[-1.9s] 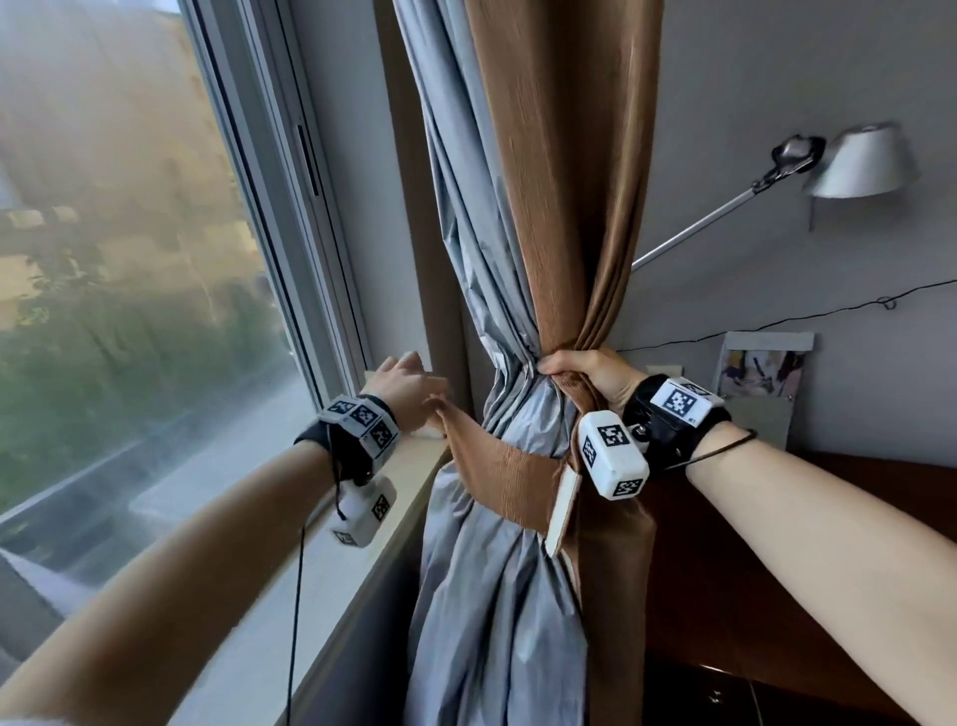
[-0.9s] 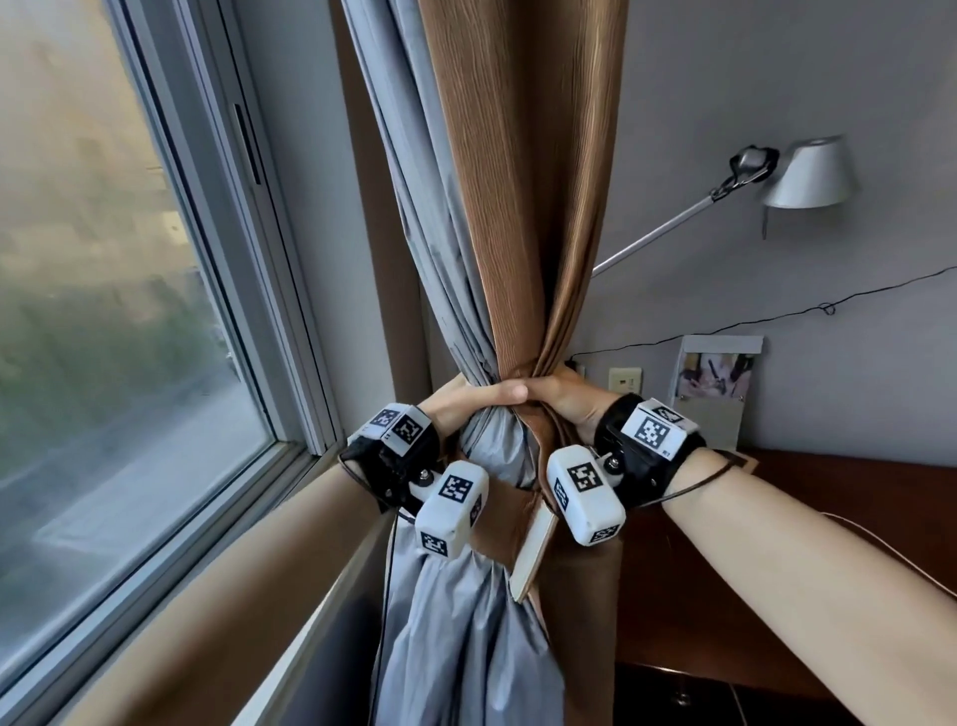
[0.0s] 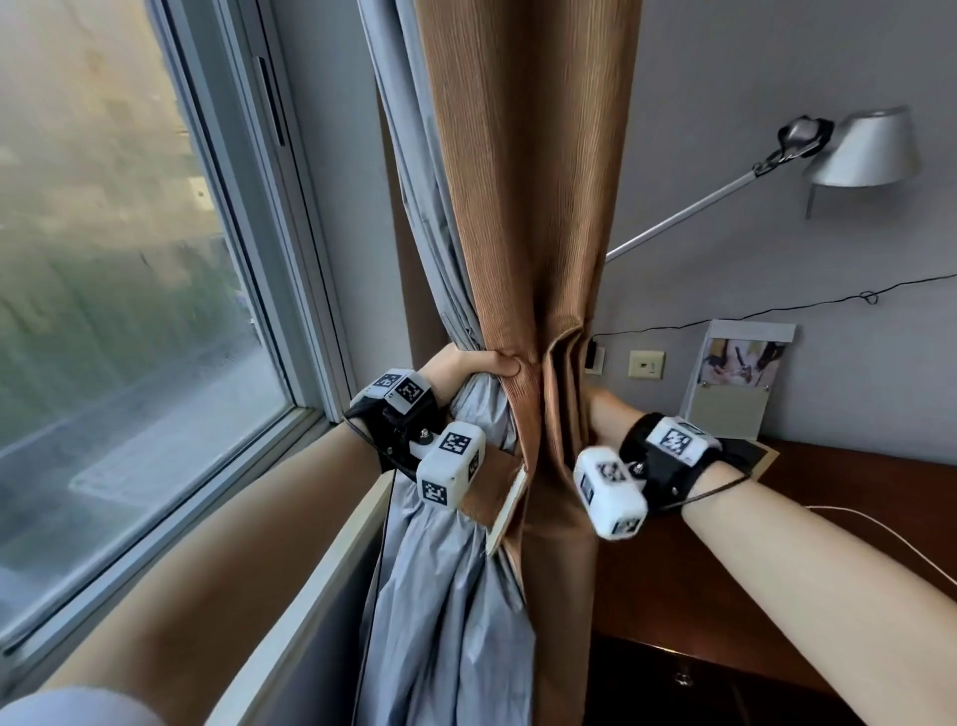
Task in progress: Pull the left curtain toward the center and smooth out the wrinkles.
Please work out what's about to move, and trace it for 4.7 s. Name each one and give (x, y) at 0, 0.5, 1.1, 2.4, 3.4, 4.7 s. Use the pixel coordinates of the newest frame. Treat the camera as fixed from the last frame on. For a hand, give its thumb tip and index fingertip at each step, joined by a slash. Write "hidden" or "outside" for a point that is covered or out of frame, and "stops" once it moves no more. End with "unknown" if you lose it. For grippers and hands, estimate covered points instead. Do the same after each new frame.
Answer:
brown curtain with grey lining: (511, 337) (510, 333) (513, 335) (522, 335) (526, 336) (496, 391)
brown fabric tie strap: (493, 484) (495, 467) (599, 478) (534, 469) (535, 465) (493, 471)
left hand: (515, 369)/(525, 364) (511, 354)/(501, 350) (526, 342)/(501, 336) (531, 344)/(506, 329) (534, 341)/(503, 341) (507, 471)/(453, 393)
right hand: (555, 368)/(543, 397) (581, 405)/(557, 405) (572, 416)/(557, 431) (543, 447)/(533, 454) (536, 446)/(539, 433) (489, 459)/(494, 407)

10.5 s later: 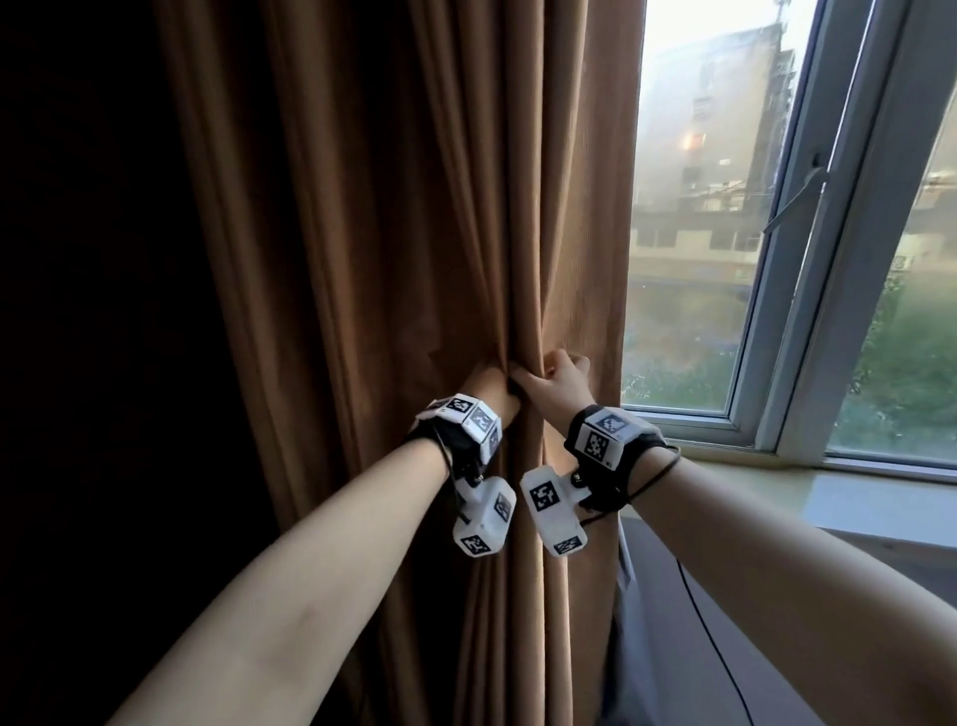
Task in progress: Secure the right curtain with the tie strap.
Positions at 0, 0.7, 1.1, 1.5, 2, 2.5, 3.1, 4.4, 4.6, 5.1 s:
brown curtain with grey lining: (486, 329) (500, 322) (484, 328) (485, 326) (492, 321) (494, 332) (487, 338) (467, 345) (471, 349) (470, 336)
left hand: (505, 384)/(499, 374) (579, 410)/(520, 357) (507, 383)/(487, 376) (522, 373)/(494, 354) (529, 370)/(502, 360) (535, 374)/(526, 365) (548, 402)/(534, 370) (499, 415)/(493, 402) (415, 391)/(413, 384) (426, 390)/(421, 400)
right hand: (510, 364)/(533, 372) (524, 337)/(555, 333) (527, 372)/(554, 352) (524, 356)/(532, 364) (559, 349)/(544, 344) (524, 339)/(521, 350) (500, 347)/(508, 348) (473, 365)/(496, 361) (506, 363)/(496, 350) (503, 359)/(492, 351)

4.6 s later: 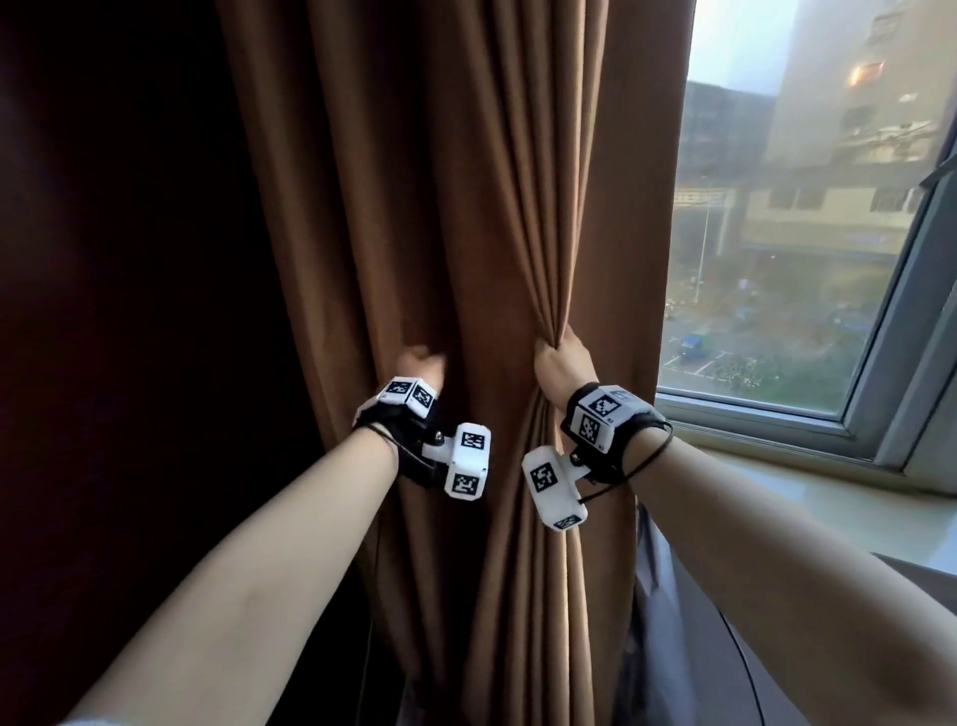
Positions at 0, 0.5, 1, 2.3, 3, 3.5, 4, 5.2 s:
brown curtain with grey lining: (516, 322) (516, 307) (493, 352) (497, 335) (497, 338) (469, 332) (498, 330) (521, 351)
left hand: (446, 363)/(448, 356) (463, 363)/(461, 372) (502, 370)/(495, 358) (494, 380)/(488, 382) (426, 392)/(429, 380) (355, 355)/(331, 351) (439, 362)/(431, 372) (451, 394)/(459, 396)
right hand: (541, 340)/(536, 325) (540, 336)/(532, 325) (470, 343)/(516, 345) (519, 360)/(508, 348) (514, 355)/(514, 336) (480, 348)/(478, 336) (503, 355)/(492, 353) (517, 350)/(510, 363)

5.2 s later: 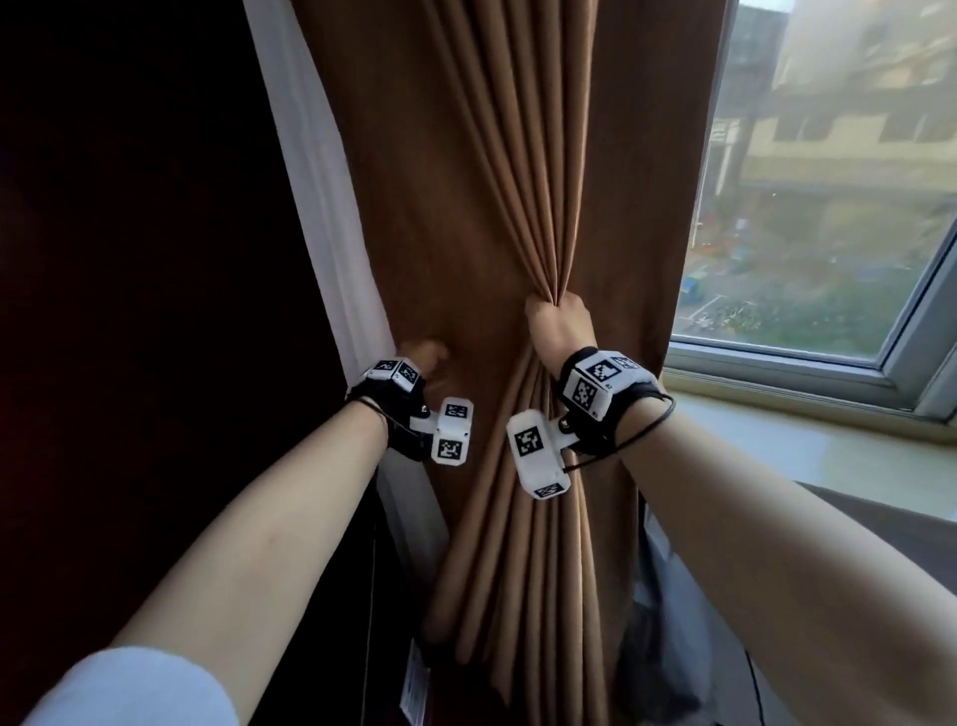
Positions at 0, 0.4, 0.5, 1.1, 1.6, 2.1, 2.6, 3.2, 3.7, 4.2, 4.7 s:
brown curtain with grey lining: (531, 299) (547, 289) (545, 288) (533, 302) (518, 317) (537, 357) (536, 344) (543, 365) (561, 332) (531, 317) (537, 334)
left hand: (448, 352)/(457, 354) (419, 337)/(412, 319) (429, 327)/(434, 327) (493, 312)/(500, 325) (541, 325)/(517, 332) (493, 350)/(462, 339) (496, 367)/(482, 356) (490, 400)/(475, 371) (529, 395)/(518, 395) (511, 360)/(480, 353) (518, 339)/(487, 346)
right hand: (528, 299)/(520, 315) (548, 296)/(541, 304) (548, 293)/(536, 302) (532, 299)/(525, 305) (485, 378)/(480, 360) (645, 307)/(654, 287) (521, 361)/(529, 362) (597, 343)/(660, 299) (547, 364)/(586, 372) (513, 380)/(494, 335) (633, 278)/(662, 234)

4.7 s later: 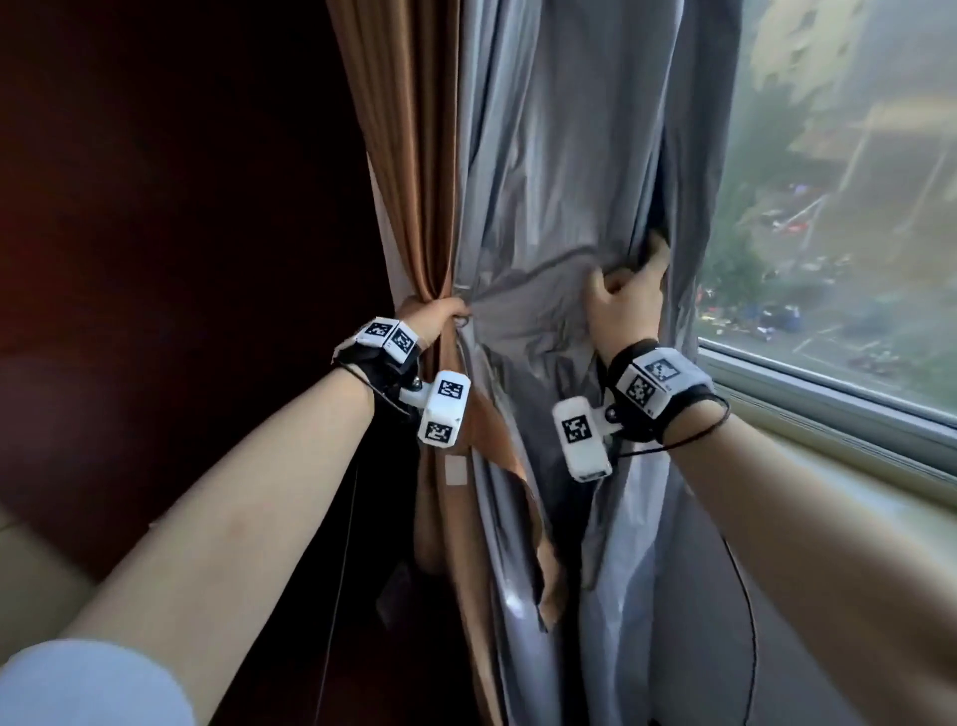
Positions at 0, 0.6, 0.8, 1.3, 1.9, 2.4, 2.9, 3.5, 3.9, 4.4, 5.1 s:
brown curtain with grey lining: (501, 307) (496, 283) (488, 282) (487, 306) (480, 312) (486, 295) (498, 298) (496, 306) (478, 315) (476, 319) (465, 319)
left hand: (479, 308)/(463, 312) (482, 312)/(478, 322) (491, 342)/(488, 316) (464, 325)/(458, 319) (449, 329)/(450, 331) (506, 320)/(486, 318) (490, 323)/(471, 317) (525, 316)/(471, 318) (474, 323)/(456, 319) (460, 323)/(446, 326) (480, 323)/(456, 331)
right hand: (601, 268)/(648, 228) (489, 302)/(488, 298) (480, 302)/(468, 305) (527, 325)/(582, 308) (513, 336)/(521, 337) (495, 341)/(487, 329) (577, 329)/(589, 328) (512, 355)/(492, 340) (551, 324)/(603, 301) (545, 333)/(555, 347) (485, 347)/(482, 337)

